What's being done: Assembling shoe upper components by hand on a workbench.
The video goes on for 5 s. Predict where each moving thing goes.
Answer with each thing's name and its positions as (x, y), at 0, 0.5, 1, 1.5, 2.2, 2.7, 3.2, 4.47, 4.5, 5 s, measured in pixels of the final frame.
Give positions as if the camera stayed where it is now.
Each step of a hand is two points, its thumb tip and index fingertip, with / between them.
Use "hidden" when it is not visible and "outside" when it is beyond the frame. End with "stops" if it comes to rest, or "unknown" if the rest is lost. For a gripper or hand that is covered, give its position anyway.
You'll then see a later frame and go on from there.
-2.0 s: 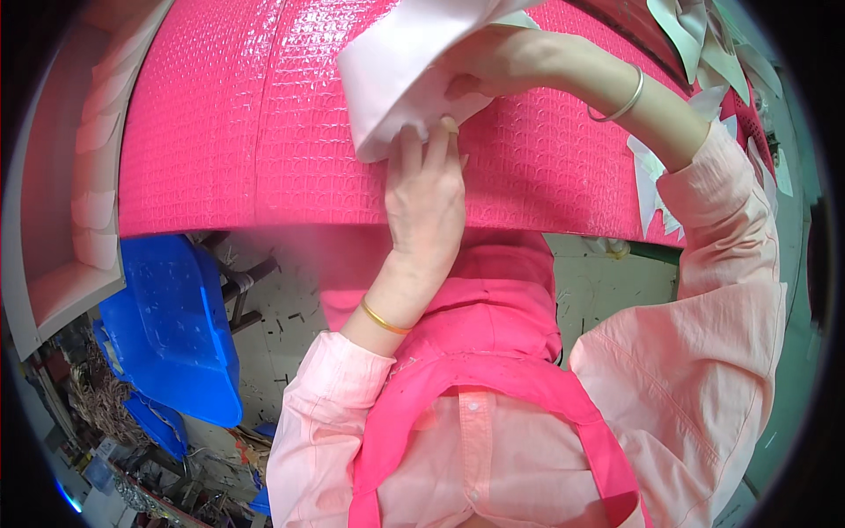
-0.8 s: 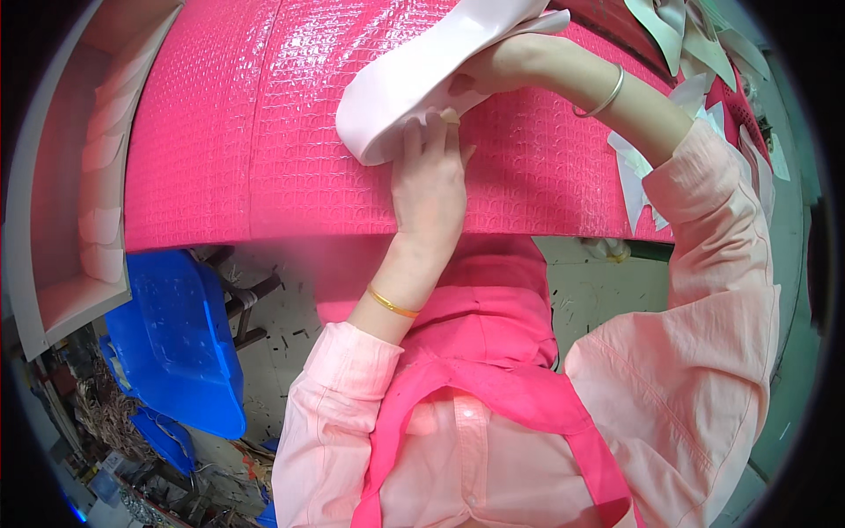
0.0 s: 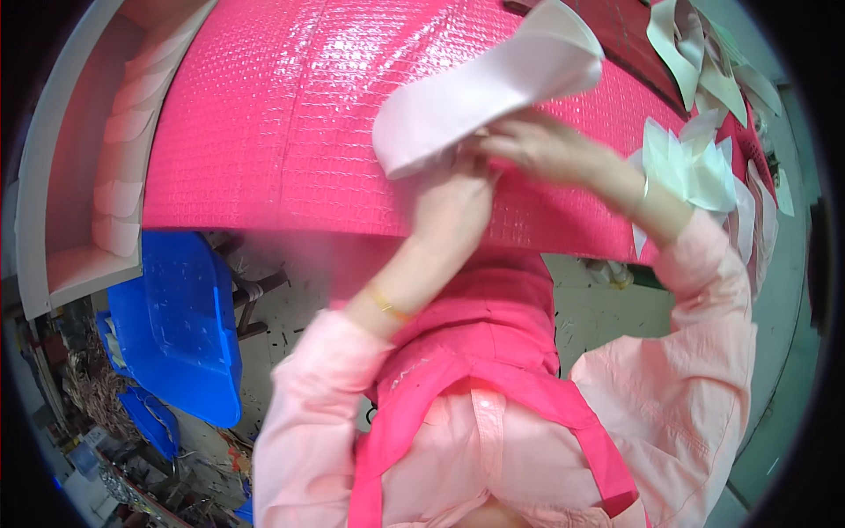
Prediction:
pale pink shoe upper with white lining: (478, 92) (452, 70) (464, 132) (469, 123) (539, 97) (445, 72) (426, 127) (483, 188) (488, 192) (435, 148)
left hand: (480, 177)/(466, 163) (389, 184)/(386, 168) (474, 220)/(484, 181) (506, 217)/(515, 182) (502, 222)/(494, 199) (441, 146)/(458, 127) (386, 71)/(363, 66) (410, 179)/(402, 164) (420, 184)/(411, 171) (367, 112)/(357, 106)
right hand: (483, 162)/(453, 138) (415, 182)/(395, 133) (571, 203)/(564, 183) (563, 195)/(553, 174) (541, 211)/(520, 168) (536, 113)/(531, 51) (448, 121)/(436, 104) (526, 133)/(513, 134) (529, 144)/(516, 143) (483, 109)/(474, 85)

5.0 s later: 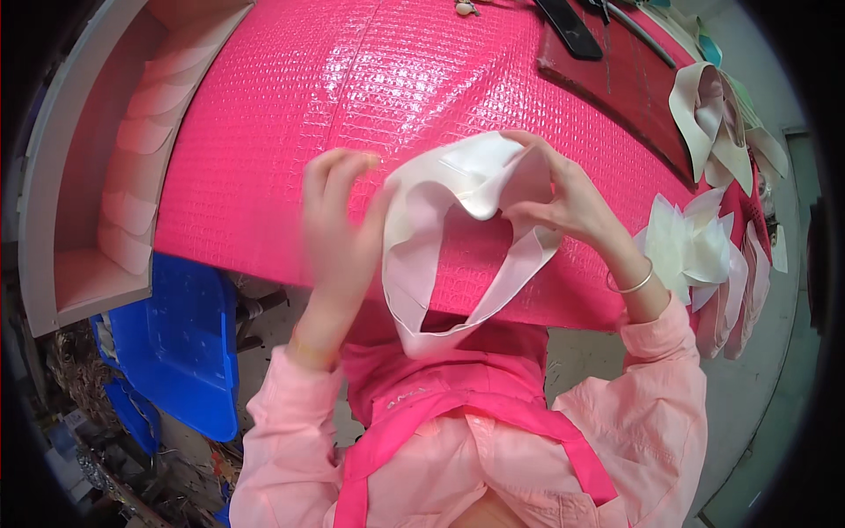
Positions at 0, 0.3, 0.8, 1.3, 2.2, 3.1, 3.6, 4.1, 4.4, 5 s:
pale pink shoe upper with white lining: (456, 224) (439, 234) (442, 246) (443, 258) (444, 254) (447, 252) (442, 249) (428, 259) (427, 253) (425, 250)
left hand: (398, 194)/(389, 188) (443, 368)/(413, 354) (466, 309)/(457, 303) (465, 309)/(452, 308) (455, 302)/(449, 265) (410, 200)/(392, 196) (426, 184)/(407, 188) (412, 193)/(396, 183) (430, 320)/(425, 296) (424, 300)/(412, 265)
right hand: (506, 191)/(500, 164) (496, 126)/(488, 120) (460, 190)/(443, 159) (446, 229)/(427, 210) (433, 220)/(417, 201) (459, 210)/(454, 208) (476, 243)/(464, 230) (485, 244)/(467, 232) (441, 217)/(427, 206) (396, 218)/(392, 216)

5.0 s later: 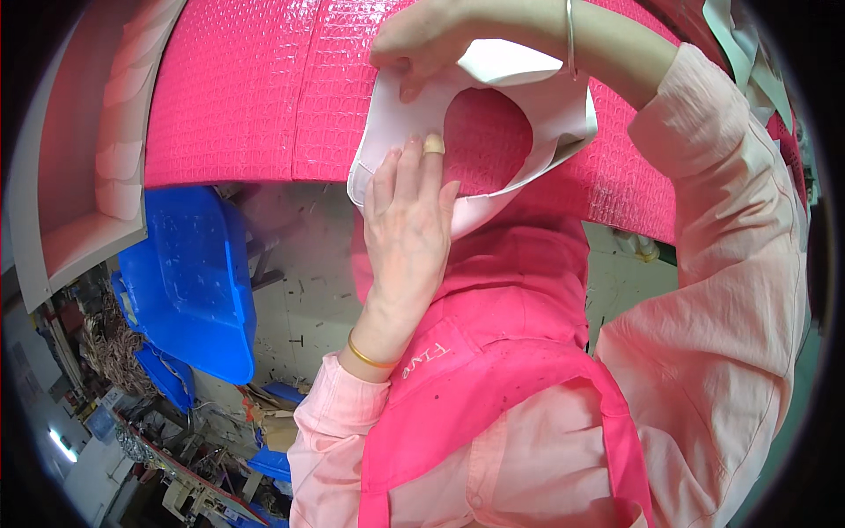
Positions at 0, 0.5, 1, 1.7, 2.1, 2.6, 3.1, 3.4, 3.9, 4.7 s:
pale pink shoe upper with white lining: (449, 125) (461, 138) (464, 126) (474, 136) (475, 133) (464, 136) (477, 112) (459, 113) (462, 113) (514, 86)
left hand: (450, 185)/(433, 141) (455, 161)/(438, 120) (457, 146)/(445, 101) (459, 128)/(449, 87) (467, 114)/(463, 76) (558, 237)/(555, 212) (452, 192)/(476, 178) (401, 162)/(431, 147) (398, 154)/(425, 134) outside/(650, 5)
right hand: (411, 91)/(407, 92) (426, 83)/(421, 66) (446, 68)/(444, 50) (455, 66)/(448, 34) (471, 63)/(479, 39) (475, 73)/(462, 58) unknown

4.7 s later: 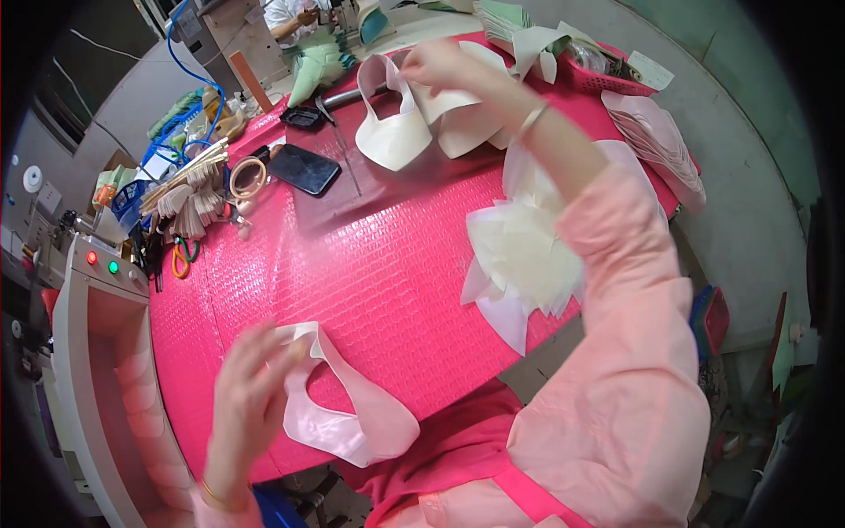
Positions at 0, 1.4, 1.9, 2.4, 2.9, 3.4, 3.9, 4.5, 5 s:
pale pink shoe upper with white lining: (341, 403) (341, 403) (341, 403) (312, 411) (287, 438) (319, 395) (319, 388) (317, 411) (332, 418)
bunch of cream shoe uppers: (429, 106) (384, 98) (424, 114) stops
left hand: (281, 378)/(302, 346) (435, 11)/outside (391, 343)/(400, 308) (236, 458)/(248, 427) (271, 458)/(279, 437) (168, 306)/(156, 298) (154, 272)/(136, 266) (390, 470)/(384, 462) (341, 431)/(313, 421)
right hand: (398, 75)/(407, 72) (509, 61)/(493, 53) (523, 68)/(522, 83) (275, 379)/(244, 364) (259, 432)/(266, 431) (307, 345)/(284, 324) (313, 359)/(308, 347) (290, 371)/(295, 363) (300, 392)/(292, 385)

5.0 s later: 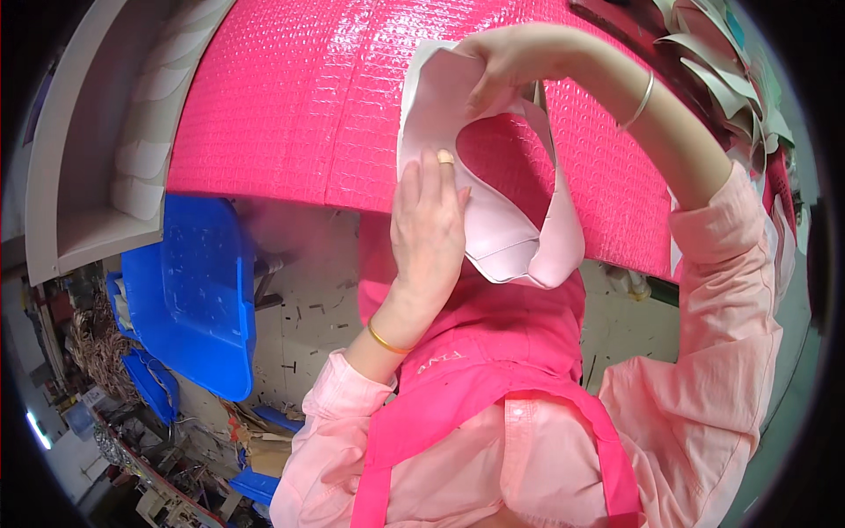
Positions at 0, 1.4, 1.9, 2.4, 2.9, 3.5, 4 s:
pale pink shoe upper with white lining: (482, 172) (495, 199) (490, 177) (494, 174) (486, 171) (501, 174) (494, 188)
left hand: (461, 196)/(445, 158) (459, 175)/(448, 141) (476, 155)/(468, 122) (483, 148)/(478, 116) (493, 142)/(492, 109) (544, 63)/(556, 55) (551, 112)/(539, 99)
right hand: (475, 111)/(456, 100) (453, 110)/(447, 95) (471, 98)/(472, 84) (484, 103)/(481, 85) (493, 100)/(513, 87) (557, 132)/(554, 127) (550, 179)/(544, 157)

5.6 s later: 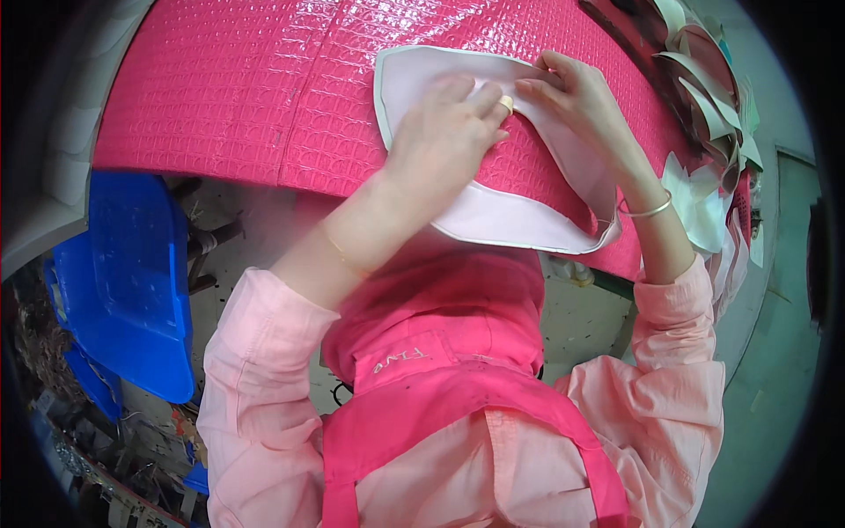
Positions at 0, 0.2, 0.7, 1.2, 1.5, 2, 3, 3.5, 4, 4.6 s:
pale pink shoe upper with white lining: (495, 145) (496, 150) (493, 153) (485, 155) (478, 158) (478, 155) (526, 98) (508, 79) (512, 90) (574, 128)
left hand: (496, 138)/(505, 107) (499, 137)/(508, 106) (509, 146)/(528, 118) (499, 149)/(521, 129) (500, 152)/(522, 131) (496, 154)/(518, 131) outside (476, 33)/(481, 34) (485, 11)/(488, 26) (576, 149)/(549, 153)
right hand: (525, 93)/(537, 78) (533, 106)/(539, 78) (566, 119)/(570, 83) (569, 198)/(545, 146) (571, 202)/(531, 153) (573, 204)/(553, 155) (634, 170)/(601, 135) (521, 166)/(541, 179) (515, 238)/(526, 241) (644, 106)/(618, 89)

